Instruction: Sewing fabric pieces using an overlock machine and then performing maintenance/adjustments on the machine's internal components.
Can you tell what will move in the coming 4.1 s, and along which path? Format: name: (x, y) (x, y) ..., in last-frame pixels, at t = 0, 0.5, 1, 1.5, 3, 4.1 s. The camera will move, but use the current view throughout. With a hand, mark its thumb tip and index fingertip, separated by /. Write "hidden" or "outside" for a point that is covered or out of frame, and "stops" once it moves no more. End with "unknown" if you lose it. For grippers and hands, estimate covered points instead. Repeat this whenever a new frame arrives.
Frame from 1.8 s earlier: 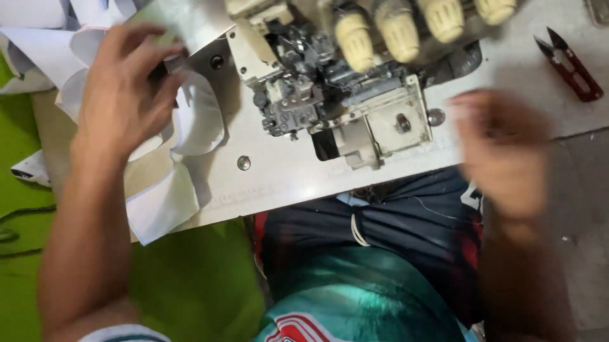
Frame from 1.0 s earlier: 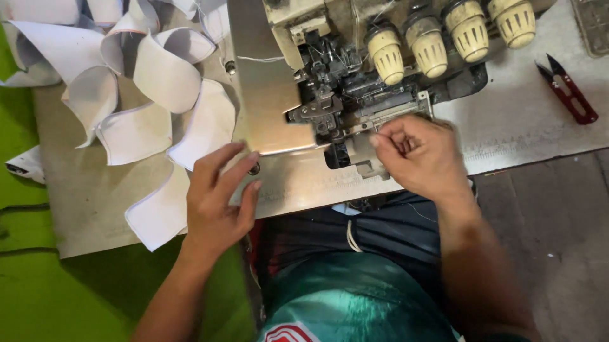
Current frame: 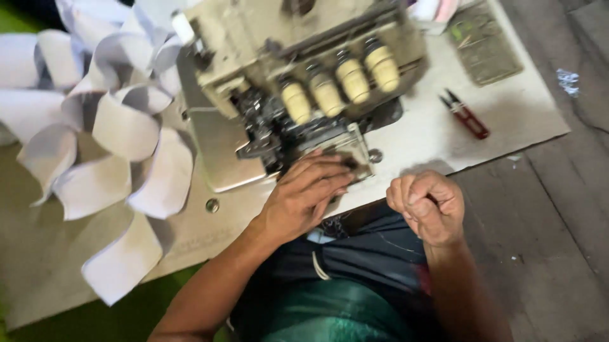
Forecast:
white thread spool: (427, 8) (427, 8) (427, 8) (427, 8) (486, 113) (489, 50)
strand of white thread: (350, 103) (384, 11) outside outside hidden hidden
left hand: (344, 189)/(351, 180) (336, 192)/(352, 186) (367, 221)/(383, 220) (386, 219)/(399, 214) (490, 129)/(487, 80) (511, 77)/(545, 8)
right hand: (409, 201)/(408, 206) (470, 35)/(466, 45) outside outside (529, 107)/(532, 82) (544, 116)/(536, 136)

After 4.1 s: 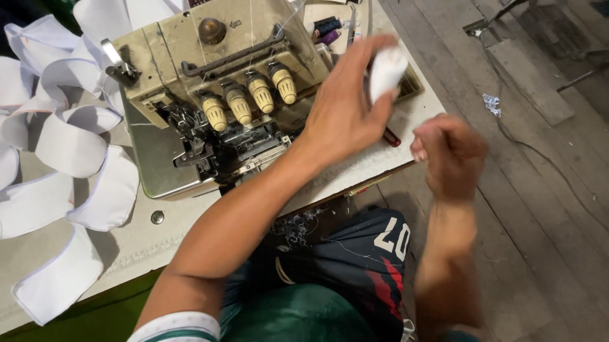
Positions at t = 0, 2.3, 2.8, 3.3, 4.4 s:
red thread snips: (387, 134) (374, 19) (380, 14) (379, 17) (395, 123)
right hand: (420, 124)/(417, 140) (369, 24)/(380, 20) (369, 24)/(373, 19) (367, 30)/(378, 22) (307, 213)/(307, 212)

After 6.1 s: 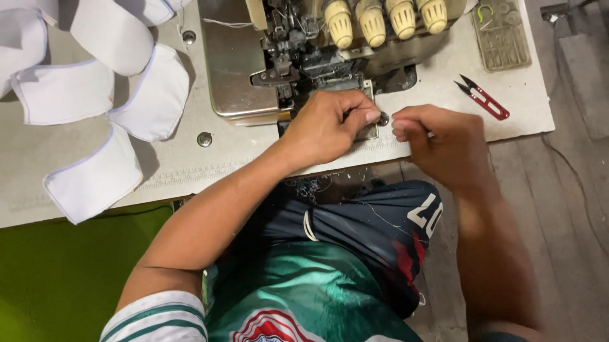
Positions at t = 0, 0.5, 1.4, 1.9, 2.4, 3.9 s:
strand of white thread: (385, 119) (383, 94) (375, 113) (364, 117) (362, 117) (371, 117)
left hand: (377, 115)/(380, 123) (360, 83)/(368, 88) (364, 110)/(370, 112) (359, 111)/(360, 112) (355, 120)/(357, 121) (360, 121)/(361, 126)
right hand: (397, 116)/(394, 116) (391, 101)/(393, 106) (392, 119)/(386, 109) (372, 120)/(371, 117) (366, 116)/(364, 117) (386, 112)/(387, 120)

